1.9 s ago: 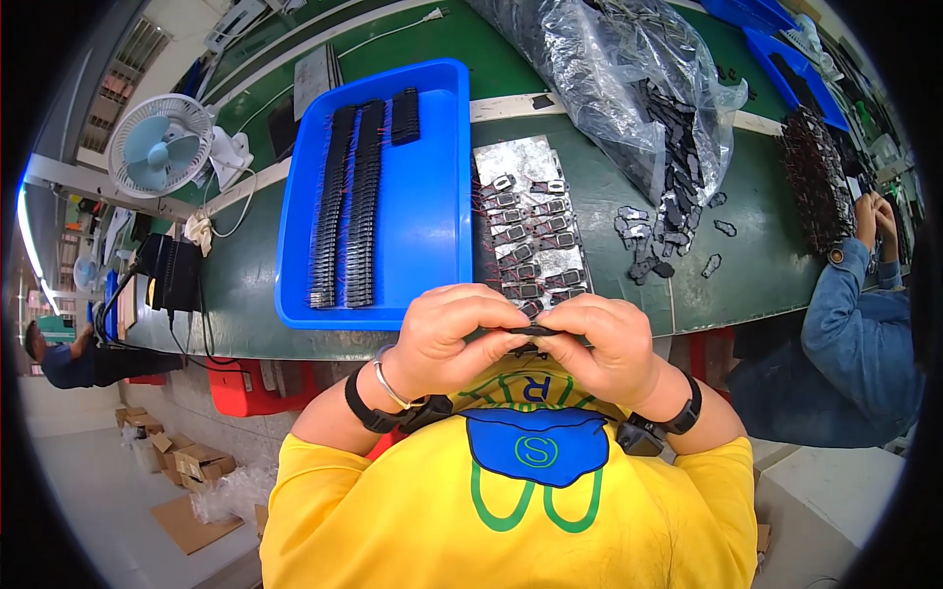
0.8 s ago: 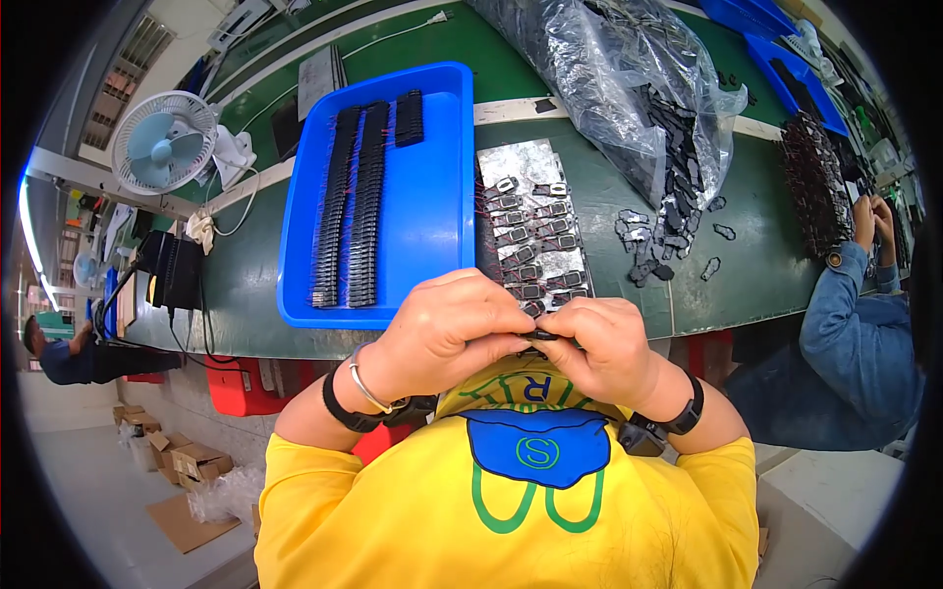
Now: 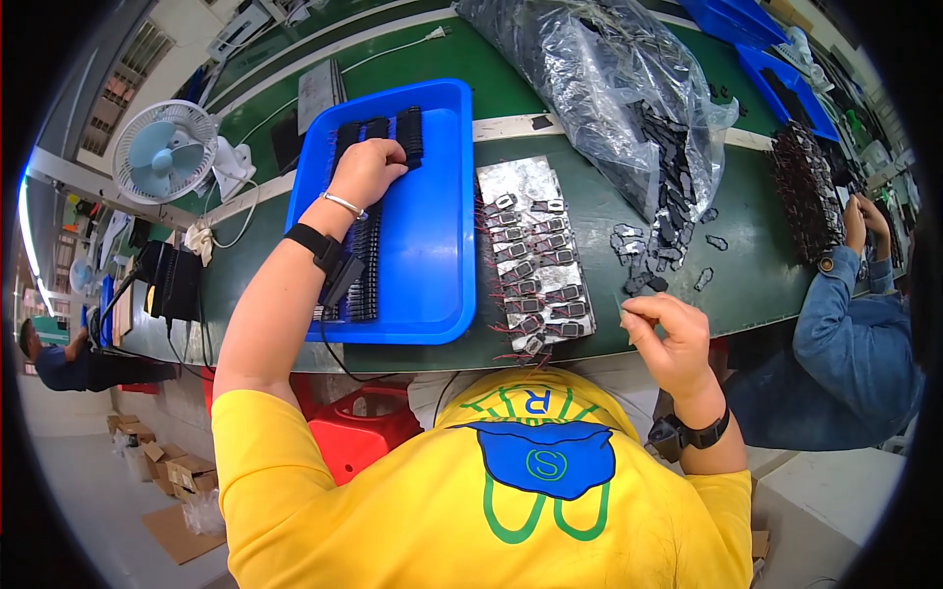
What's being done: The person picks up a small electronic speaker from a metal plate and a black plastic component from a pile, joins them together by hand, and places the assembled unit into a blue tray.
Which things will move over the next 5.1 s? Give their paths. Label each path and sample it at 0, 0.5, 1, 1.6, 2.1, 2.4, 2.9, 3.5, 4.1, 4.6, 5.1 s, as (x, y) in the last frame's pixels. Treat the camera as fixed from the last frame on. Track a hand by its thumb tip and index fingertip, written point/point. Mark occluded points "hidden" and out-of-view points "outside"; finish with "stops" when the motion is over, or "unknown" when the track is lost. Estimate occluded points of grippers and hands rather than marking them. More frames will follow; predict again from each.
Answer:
small wired speaker: (504, 202) (510, 199) (497, 193) (530, 298) (546, 300) (540, 306) (539, 304) (534, 306) (513, 322) hidden hidden
thin black plastic piece: (657, 283) (657, 283) (657, 283) (657, 283) (657, 283) (657, 283) (657, 283) (657, 283) (658, 282) (609, 289) (599, 289)
left hand: (404, 170)/(402, 160) (415, 185)/(413, 167) (466, 282)/(462, 256) (515, 285)/(522, 277) (533, 315)/(536, 300) (524, 317)/(527, 306) (522, 300)/(526, 293) (516, 297)/(522, 299) (479, 299)/(484, 304) unknown
right hand: (623, 319)/(625, 309) (522, 206)/(517, 188) (522, 208)/(522, 191) (538, 314)/(539, 284) (551, 318)/(552, 287) (548, 324)/(547, 301) (553, 320)/(548, 302) (562, 330)/(549, 306) (656, 296)/(665, 277) (625, 306)/(635, 283) (657, 289)/(661, 272)

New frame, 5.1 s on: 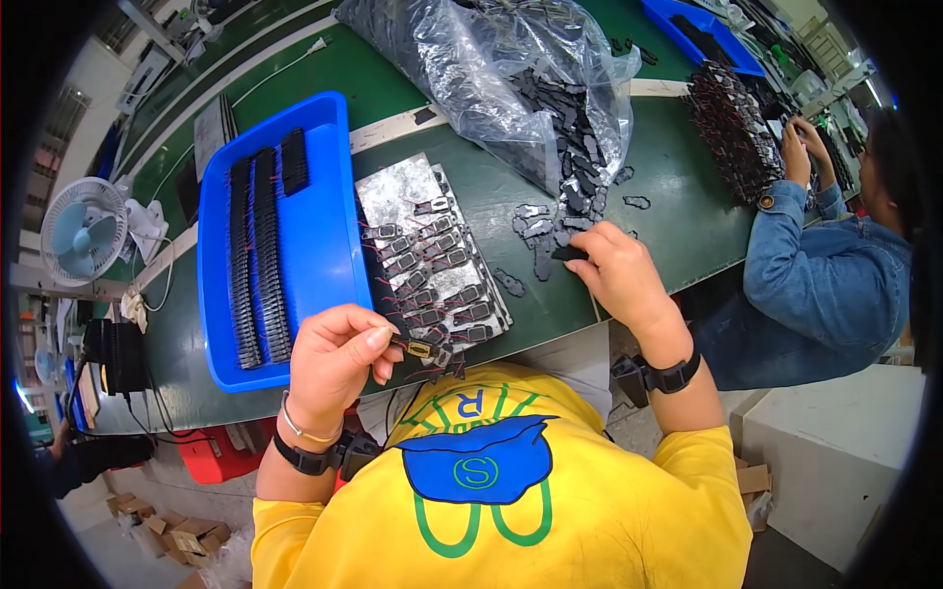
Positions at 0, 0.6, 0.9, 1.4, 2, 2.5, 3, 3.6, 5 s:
small wired speaker: hidden (434, 326) (432, 315) (422, 319) (426, 329) (424, 341) (421, 346) (423, 359) (424, 326)
black plastic cover: (569, 253) (580, 252) (460, 331) (427, 317) (427, 327) (424, 339) (422, 342) (424, 358) (424, 325)
right hand: (575, 264)/(575, 245) (576, 270)/(576, 254) (472, 333)/(459, 311) (445, 329)/(432, 304) (452, 333)/(435, 312) (455, 344)/(432, 321) (441, 357)/(429, 315) (434, 366)/(433, 348) (454, 331)/(443, 320)

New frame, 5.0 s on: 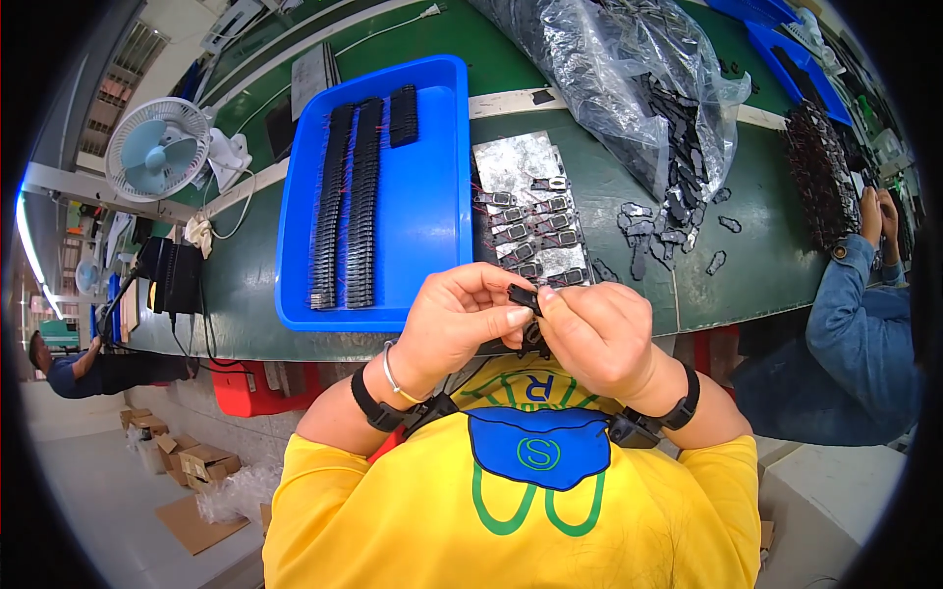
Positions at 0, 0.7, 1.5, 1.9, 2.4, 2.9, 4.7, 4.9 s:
small wired speaker: (525, 299) (527, 295) (525, 291) (527, 312) (529, 333) (531, 318) (535, 312) (541, 319)
black plastic cover: (525, 297) (527, 293) (525, 290) (527, 311) (529, 333) (531, 318) (535, 312) (541, 319)
left hand: (520, 313)/(526, 286) (518, 308)/(526, 284) (520, 307)/(528, 282) (518, 331)/(523, 294) (520, 341)/(521, 325) (516, 333)/(513, 312) (516, 324)/(519, 309) (514, 332)/(520, 317)
right hand: (553, 310)/(549, 295) (550, 302)/(549, 291) (549, 303)/(547, 291) (542, 323)/(547, 311) (537, 338)/(545, 328) (537, 332)/(538, 309) (545, 326)/(552, 296) (546, 333)/(544, 308)

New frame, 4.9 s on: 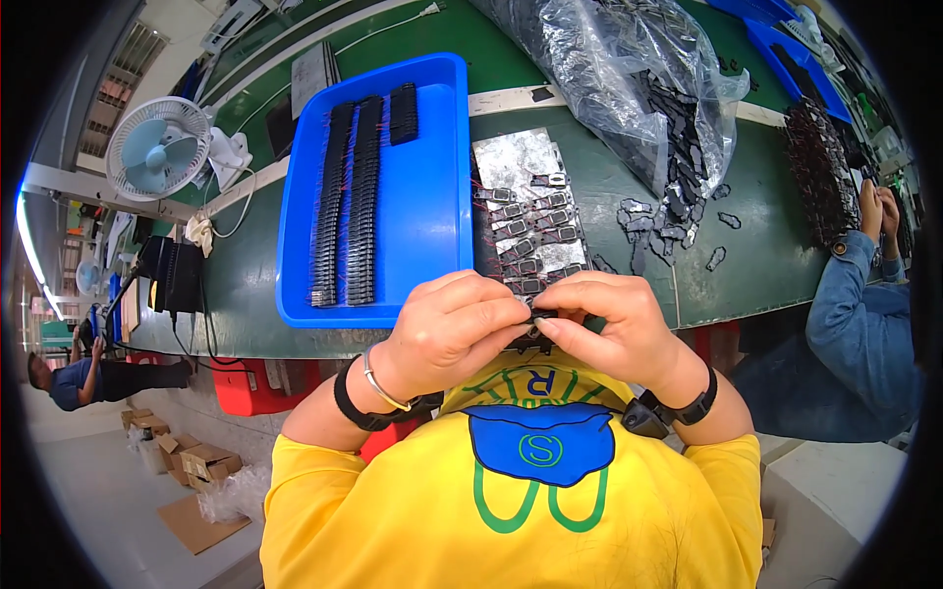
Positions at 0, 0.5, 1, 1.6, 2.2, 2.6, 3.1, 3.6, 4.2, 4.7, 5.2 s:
small wired speaker: (541, 314) (534, 346) (527, 336) (517, 324) (507, 271) (458, 213) (406, 147) hidden hidden (407, 142) (407, 142)
small wired speaker: (500, 194) (500, 194) (500, 194) (500, 194) (500, 194) (500, 194) (500, 194) (500, 194) (494, 190) (544, 302) (550, 307)
black plastic cover: (541, 314) (534, 346) (527, 336) (517, 324) (507, 271) (458, 213) (406, 147) hidden hidden (407, 142) (407, 142)
left hand: (515, 327)/(520, 311) (515, 348)/(528, 333) (505, 341)/(514, 324) (500, 328)/(509, 315) (480, 279)/(485, 265) (437, 223)/(439, 209) (402, 151)/(397, 146) (444, 182)/(446, 162) (469, 204)/(481, 188) (528, 319)/(540, 288) (532, 300)/(536, 286)
right hand: (546, 327)/(544, 303) (553, 349)/(546, 340) (552, 353)/(541, 334) (537, 332)/(534, 321) (520, 294)/(521, 257) (567, 290)/(566, 265) (631, 294)/(635, 284) (630, 295)/(631, 286) (615, 300)/(617, 285) (556, 322)/(550, 291) (557, 321)/(562, 292)

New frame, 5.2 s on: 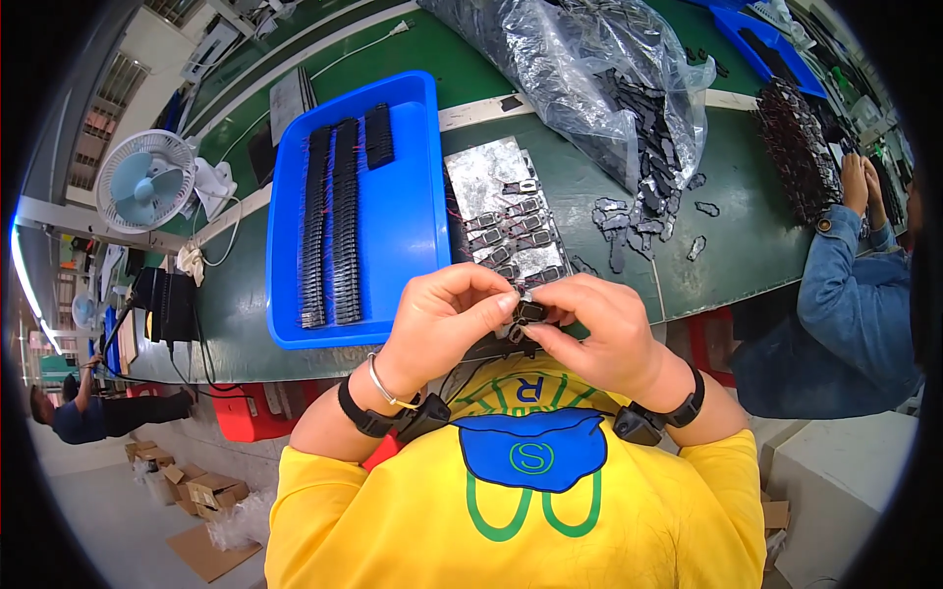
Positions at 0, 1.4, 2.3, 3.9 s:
small wired speaker: (529, 311) (527, 295) (525, 298) (470, 326)
left hand: (511, 306)/(515, 292) (505, 286)/(511, 267) (507, 287)/(513, 297) (437, 309)/(447, 313)
right hand: (538, 324)/(539, 296) (550, 314)/(544, 296) (555, 319)/(547, 303) (700, 274)/(708, 261)

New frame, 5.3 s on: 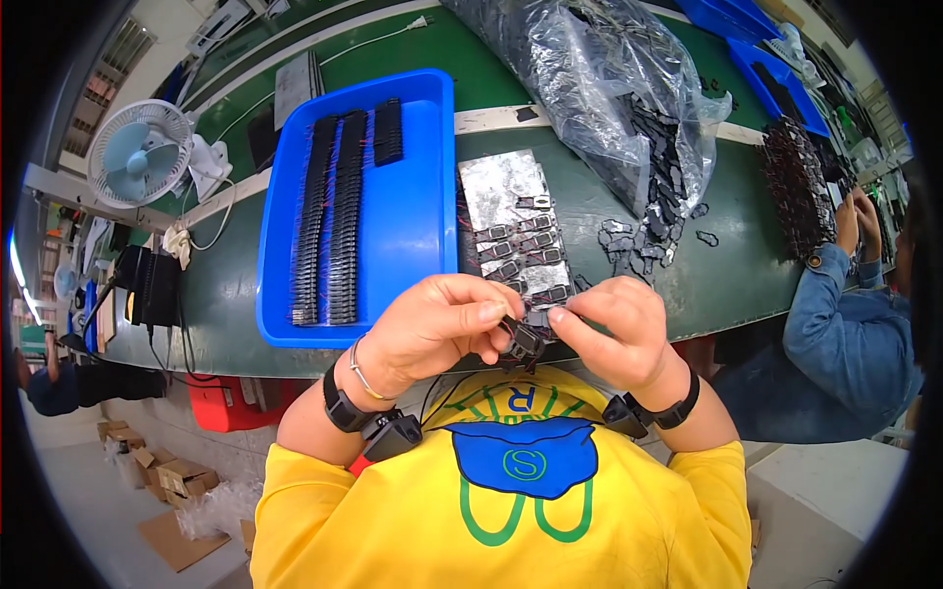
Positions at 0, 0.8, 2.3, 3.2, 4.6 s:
black plastic cover: (542, 317) (549, 311) (529, 322) (528, 331) (524, 340)
left hand: (491, 301)/(505, 310) (508, 327)/(514, 327) (519, 339)/(519, 321) (510, 341)/(508, 323) (524, 350)/(520, 334)
right hand: (571, 322)/(561, 312) (560, 337)/(564, 307) (551, 336)/(553, 320) (535, 352)/(538, 327) (533, 351)/(533, 334)

